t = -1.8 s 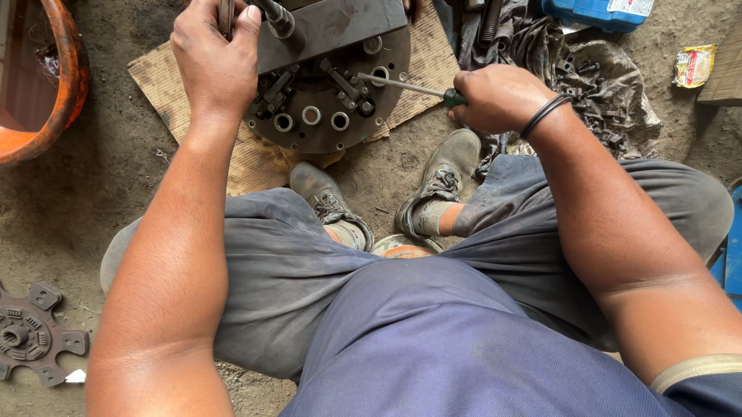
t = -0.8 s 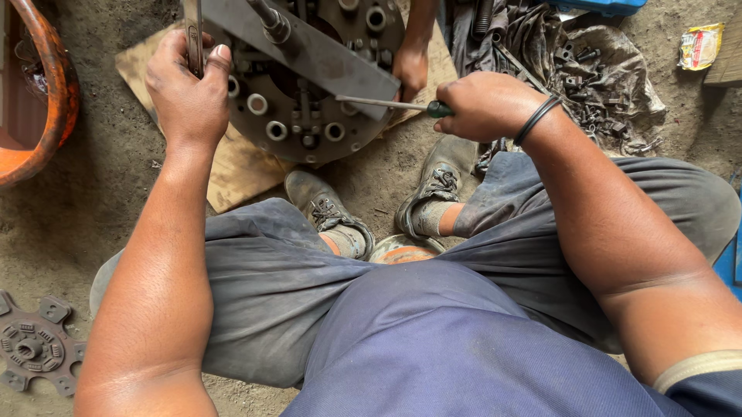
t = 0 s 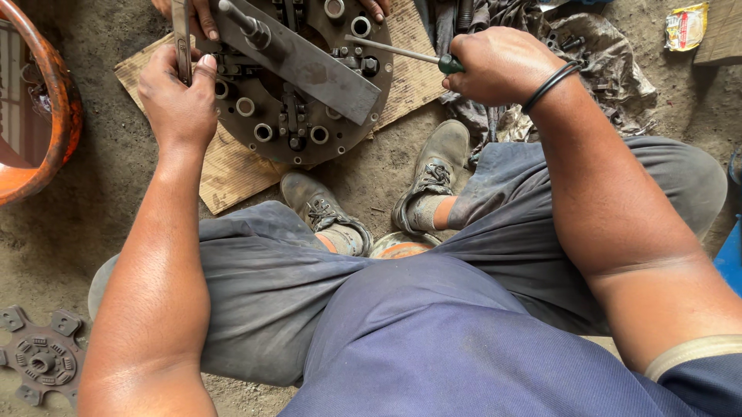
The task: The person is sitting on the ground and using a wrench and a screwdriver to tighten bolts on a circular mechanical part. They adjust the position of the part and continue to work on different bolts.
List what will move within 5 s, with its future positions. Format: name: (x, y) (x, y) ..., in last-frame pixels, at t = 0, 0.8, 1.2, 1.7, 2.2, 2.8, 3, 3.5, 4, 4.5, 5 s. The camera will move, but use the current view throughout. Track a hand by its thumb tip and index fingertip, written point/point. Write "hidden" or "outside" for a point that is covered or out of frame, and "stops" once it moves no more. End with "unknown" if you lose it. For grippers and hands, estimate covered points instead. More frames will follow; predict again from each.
green-handled screwdriver: (427, 58) (411, 122) (414, 122) (395, 133) (404, 113) (389, 129) (387, 133) (392, 133) (394, 143) (384, 145) (377, 159)
silver ring wrench: (182, 35) (184, 57) (189, 59) (212, 63) (256, 81) (286, 115) (295, 115) (299, 114) (297, 111) (298, 113) (300, 116)
left hand: (208, 63)/(200, 66) (199, 45)/(197, 59) (202, 38)/(205, 72) (225, 49)/(225, 74) (266, 81)/(257, 101) (308, 111)/(291, 120) (320, 118)/(300, 126) (324, 117)/(302, 126) (323, 112)/(302, 120) (323, 114)/(301, 123) (324, 119)/(305, 130)
right hand: (447, 83)/(465, 65) (425, 133)/(444, 125) (421, 129)/(435, 143) (398, 134)/(404, 151) (401, 113)/(409, 126) (383, 139)/(389, 143) (382, 144)/(390, 150) (389, 144)/(395, 150) (396, 153)/(401, 161) (381, 151)/(387, 164) (369, 176)/(372, 181)

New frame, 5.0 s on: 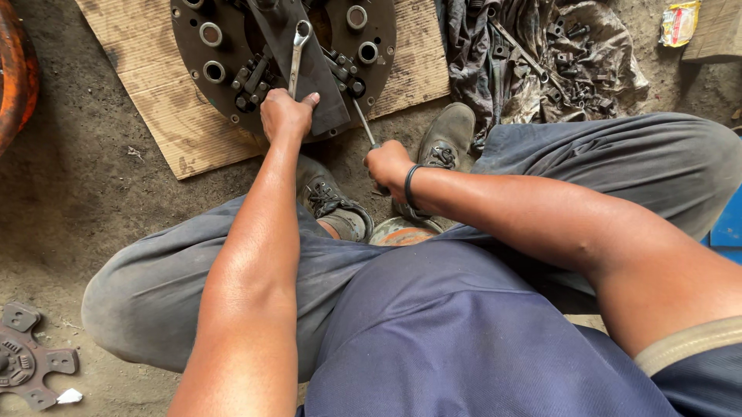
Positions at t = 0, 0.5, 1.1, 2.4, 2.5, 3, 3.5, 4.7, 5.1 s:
green-handled screwdriver: (372, 141) (365, 135) (356, 130) (366, 144) stops
silver ring wrench: (292, 91) (290, 87) (338, 97) (431, 83) (432, 74) (423, 56) (421, 78) (413, 114) (400, 48)
left hand: (318, 96)/(297, 107) (313, 90)/(293, 102) (338, 83)/(339, 98) (378, 152)/(373, 150) (379, 156)/(374, 154) stops
right hand: (364, 159)/(367, 164) (352, 143)/(354, 150) (338, 125)/(345, 135) (396, 83)/(436, 94) (397, 76)/(435, 82) (386, 64)/(413, 64) (375, 90)/(388, 90) (379, 75)/(383, 96) (365, 88)/(395, 69)

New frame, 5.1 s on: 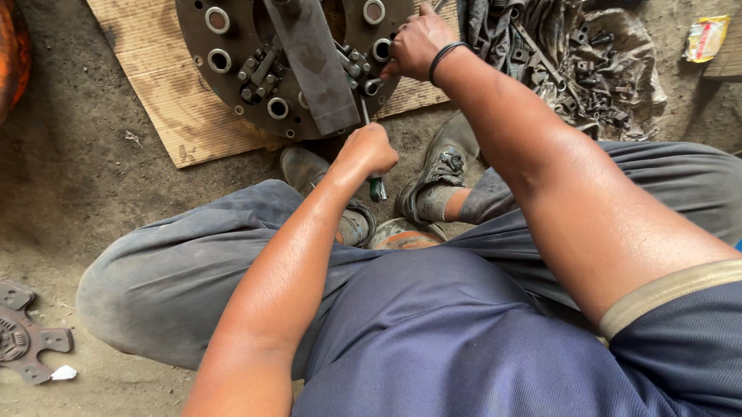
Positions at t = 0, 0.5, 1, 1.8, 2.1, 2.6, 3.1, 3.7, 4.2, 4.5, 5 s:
silver ring wrench: (414, 42) (437, 48) (434, 40) (401, 132) (440, 82) (437, 53) (438, 82) (407, 128) (423, 34) (438, 63) (440, 50)
right hand: (375, 81)/(407, 63) (378, 79)/(412, 69) (373, 76)/(411, 67) (376, 82)/(386, 110) (377, 78)/(414, 95) (375, 78)/(416, 76) (376, 83)/(417, 97) (382, 87)/(396, 113) (368, 76)/(413, 63) (375, 77)/(418, 85) (375, 75)/(414, 78)

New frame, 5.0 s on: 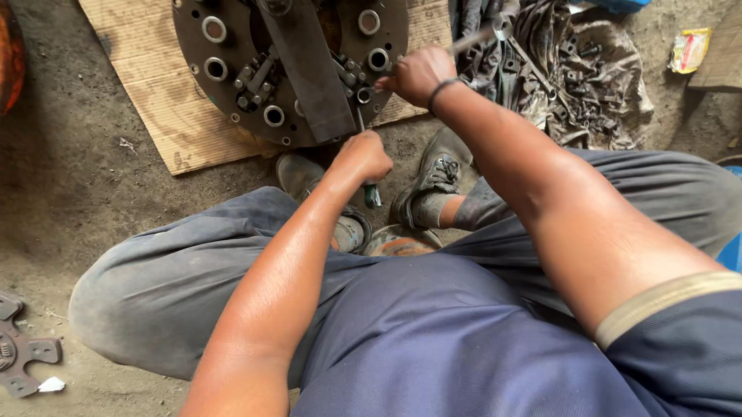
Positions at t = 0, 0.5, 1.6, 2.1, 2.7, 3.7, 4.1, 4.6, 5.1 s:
silver ring wrench: (434, 59) (428, 47) (434, 84) (430, 54) (415, 129) (429, 106) (409, 42) (410, 130) (424, 45)
right hand: (369, 83)/(408, 87) (368, 82)/(408, 78) (372, 90)/(414, 104) (372, 88)/(418, 84) (385, 97)/(396, 129) (384, 91)/(411, 113) (369, 81)/(410, 65) (380, 98)/(391, 126) (369, 79)/(407, 70)

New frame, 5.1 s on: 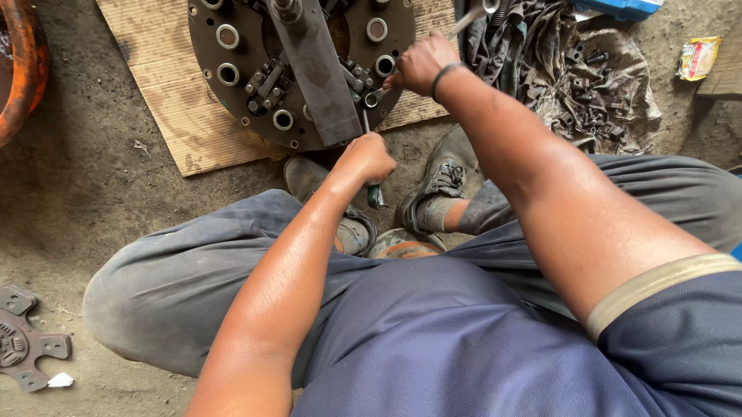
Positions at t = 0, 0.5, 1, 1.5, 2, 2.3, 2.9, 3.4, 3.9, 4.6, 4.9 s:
green-handled screwdriver: (370, 154) (372, 152) (368, 154) (371, 154) (368, 156) (367, 155) (362, 163) (290, 144) (293, 92) (302, 81) (320, 71)
silver ring wrench: (431, 52) (433, 118) (437, 70) (444, 91) (437, 77) (432, 111) (422, 121) (410, 64) (405, 59) (410, 64) (412, 71)
left hand: (381, 164)/(375, 165) (385, 161)/(377, 163) (381, 164)/(376, 164) (383, 164)/(378, 164) (381, 166)/(378, 166) (384, 166)/(383, 161) (376, 176)/(373, 172) (282, 180)/(291, 175) (307, 117)/(306, 113) (321, 110)/(315, 103) (334, 95)/(332, 89)
right hand: (376, 85)/(414, 76) (388, 96)/(411, 119) (380, 92)/(417, 93) (392, 97)/(428, 108) (385, 97)/(418, 93) (382, 112)/(410, 117) (378, 110)/(403, 127) (367, 106)/(403, 92) (362, 102)/(392, 79) (362, 104)/(393, 88) (363, 102)/(394, 89)

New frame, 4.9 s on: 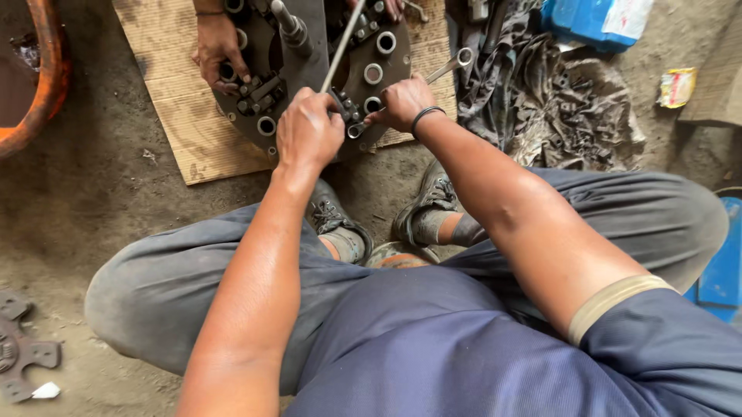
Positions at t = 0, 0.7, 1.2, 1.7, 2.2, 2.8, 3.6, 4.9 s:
green-handled screwdriver: (323, 90) (324, 78) (326, 86) (311, 151) (304, 144) (310, 144) (303, 153) (331, 170)
silver ring wrench: (410, 94) (460, 117) (450, 123) (445, 121) (444, 123) (440, 126) (434, 132) (433, 130)
left hand: (336, 112)/(333, 108) (335, 101)/(332, 97) (323, 113)/(331, 107) (301, 164)/(309, 158) (299, 159)/(302, 149) (306, 145)/(310, 137) (296, 155)/(296, 161) (330, 188)/(326, 178)
right hand: (363, 122)/(393, 110) (416, 99)/(445, 118) (403, 112)/(430, 126) (398, 114)/(423, 123) (398, 123)/(424, 129) (394, 129)/(420, 130) (388, 139)/(412, 137) (389, 137)/(413, 136)

